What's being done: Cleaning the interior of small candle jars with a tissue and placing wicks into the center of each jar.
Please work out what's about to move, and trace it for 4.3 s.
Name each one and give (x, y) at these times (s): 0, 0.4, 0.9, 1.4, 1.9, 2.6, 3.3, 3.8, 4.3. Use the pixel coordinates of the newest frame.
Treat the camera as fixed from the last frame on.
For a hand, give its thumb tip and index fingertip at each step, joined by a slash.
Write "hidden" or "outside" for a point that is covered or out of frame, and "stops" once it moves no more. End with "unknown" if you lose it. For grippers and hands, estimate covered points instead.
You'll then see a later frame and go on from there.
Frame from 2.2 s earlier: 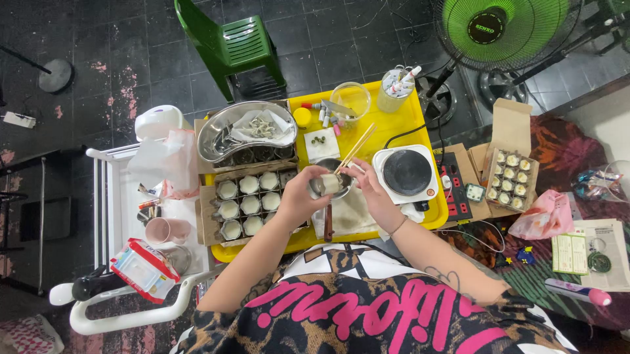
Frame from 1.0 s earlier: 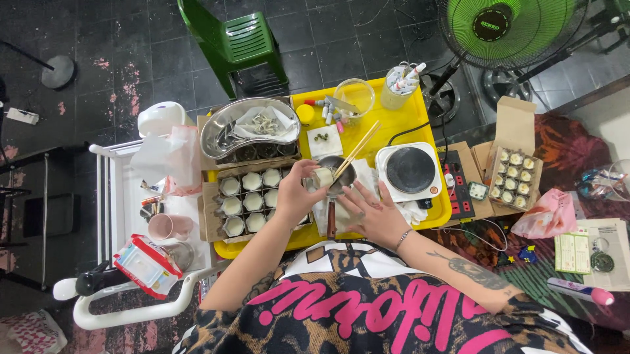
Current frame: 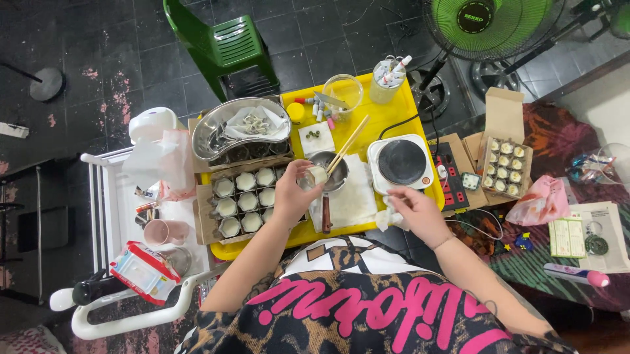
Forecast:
crumpled white tissue: (390, 216) (399, 214) (398, 196) (335, 171) (329, 171) (341, 165) (341, 172) (342, 171) (340, 178)
left hand: (323, 186)/(309, 165) (324, 185)/(309, 164) (324, 185)/(310, 164) (330, 191)/(324, 167) (333, 191)/(324, 169) (331, 189)/(319, 166) (332, 187)/(321, 164) (326, 191)/(322, 166) (331, 188)/(329, 169)
right hand: (393, 201)/(388, 194) (389, 233)/(390, 214) (413, 188)/(411, 192) (348, 168)/(340, 156) (338, 176)/(338, 162) (357, 163)/(353, 157) (357, 173)/(353, 161) (353, 170)/(345, 159) (348, 181)/(343, 174)

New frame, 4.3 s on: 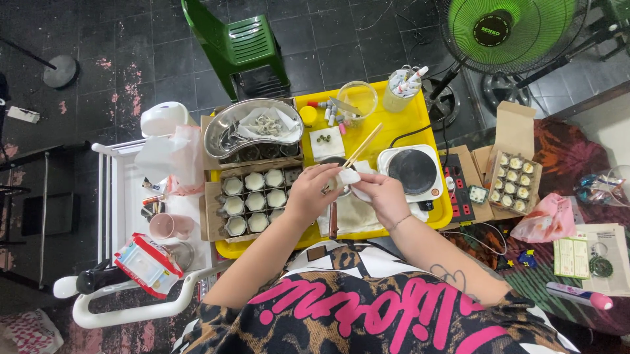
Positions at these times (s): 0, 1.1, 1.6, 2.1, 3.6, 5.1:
small glass candle jar: (334, 183) (337, 180) (332, 179) (330, 175) (420, 155) (424, 154)
crumpled white tissue: (351, 179) (359, 174) (351, 177) (363, 205) (407, 207) (407, 207)
left hand: (341, 189)/(340, 169) (342, 191)/(336, 168) (340, 189)/(336, 167) (337, 187)/(332, 154) (423, 168)/(429, 137) (317, 203)/(309, 187)
right hand: (357, 183)/(352, 175) (358, 175)/(353, 174) (353, 186)/(345, 179) (368, 217)/(366, 209) (416, 206)/(431, 204) (421, 204)/(432, 205)

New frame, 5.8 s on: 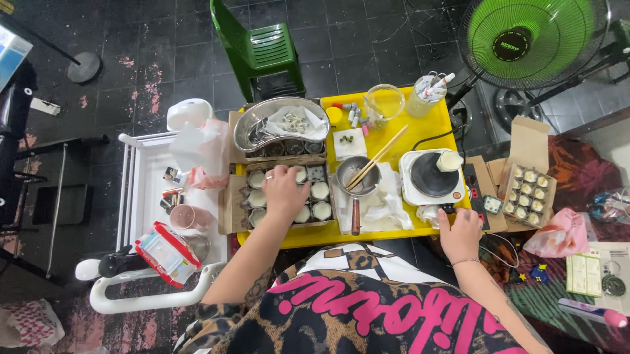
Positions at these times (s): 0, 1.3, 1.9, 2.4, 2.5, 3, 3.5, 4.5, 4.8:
small glass candle jar: (320, 190) (323, 190) (320, 186) (331, 178) (338, 177) (355, 179) (356, 182) (346, 180) (345, 179)
left hand: (308, 186)/(300, 171) (330, 202)/(309, 190) (331, 196)/(310, 186) (330, 181)/(326, 173) (337, 179)/(336, 162) (361, 189)/(351, 173) (362, 193)/(354, 176) (356, 188)/(345, 173) (354, 188)/(343, 173)
right hand: (440, 214)/(457, 211) (440, 216)/(457, 212) (441, 216)/(458, 212) (450, 218)/(465, 211) (448, 212)/(453, 211) (372, 211)/(376, 188) (355, 217)/(367, 194) (362, 226)/(366, 189) (373, 231)/(373, 197)

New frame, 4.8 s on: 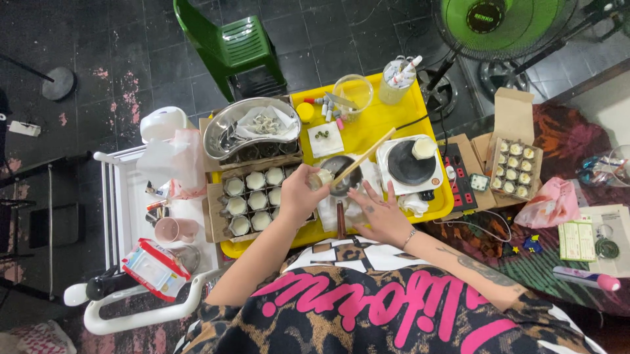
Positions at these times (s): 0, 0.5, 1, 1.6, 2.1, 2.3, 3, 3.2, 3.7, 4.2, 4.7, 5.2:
pair of wooden chopsticks: (362, 157) (362, 157) (362, 157) (348, 163) (330, 153) (328, 153) (327, 144) stops
left hand: (329, 187)/(318, 173) (328, 185)/(316, 173) (329, 186)/(316, 175) (328, 190)/(317, 176) (328, 195)/(317, 179) (328, 194)/(318, 179) (326, 194)/(318, 179) (326, 193)/(318, 178) (326, 192)/(318, 178) (331, 196)/(322, 180) (333, 195)/(323, 182) (329, 200)/(325, 189)
right hand: (356, 226)/(351, 194) (357, 225)/(351, 193) (372, 201)/(371, 194) (359, 164)/(360, 155) (337, 144)/(339, 145) (337, 147)/(340, 144) (370, 158)/(356, 164) (353, 194)/(353, 172) (360, 209)/(349, 182) (348, 212)/(350, 173) (336, 219)/(345, 170) (340, 214)/(345, 170)

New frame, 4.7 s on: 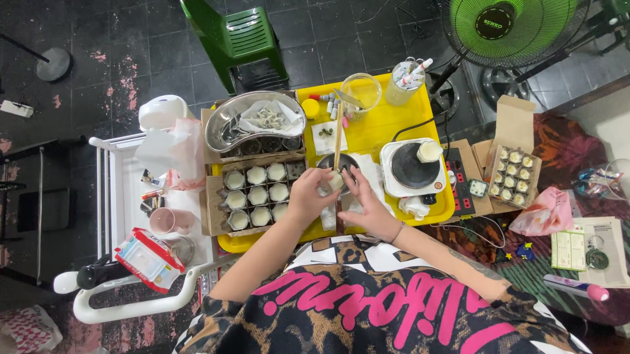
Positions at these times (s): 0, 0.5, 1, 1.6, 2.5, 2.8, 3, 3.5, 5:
right hand: (342, 216)/(352, 168) (346, 212)/(353, 168) (345, 212)/(349, 171) (351, 208)/(361, 165) (359, 213)/(356, 176) (363, 214)/(366, 176) (355, 210)/(368, 165) (349, 211)/(360, 165) (350, 213)/(359, 169)

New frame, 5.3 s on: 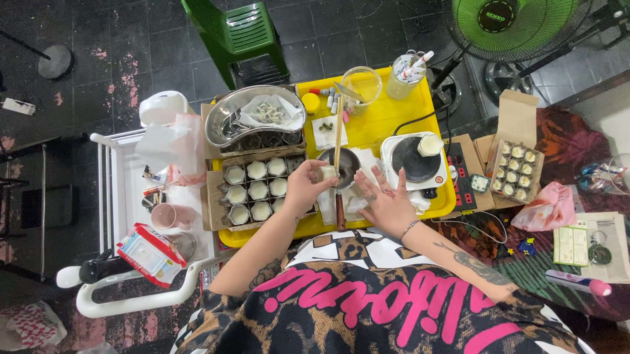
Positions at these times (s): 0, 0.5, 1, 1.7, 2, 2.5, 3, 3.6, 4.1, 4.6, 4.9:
small glass candle jar: (326, 174) (325, 172) (331, 171) (339, 174) (338, 175) (339, 177) (335, 175) (331, 172) (332, 175) (339, 178) (355, 188)
crumpled white tissue: (418, 202) (418, 202) (418, 202) (418, 202) (418, 202) (418, 202) (418, 202) (418, 202) (416, 197) (392, 177) (370, 172)
left hand: (337, 182)/(326, 166) (333, 178)/(327, 163) (332, 174)/(330, 161) (341, 187)/(333, 171) (341, 187)/(335, 172) (345, 188)/(339, 173) (342, 185)/(334, 170) (338, 180)/(329, 168) (341, 184)/(333, 160) (344, 190)/(338, 168) (361, 201)/(359, 177)
right hand: (360, 211)/(356, 177) (356, 210)/(356, 173) (356, 201)/(373, 155) (365, 192)/(367, 154) (369, 190)/(375, 152) (344, 215)/(360, 165) (350, 203)/(359, 162) (361, 217)/(357, 182) (409, 212)/(411, 203) (385, 188)/(392, 188) (386, 177)/(384, 180)

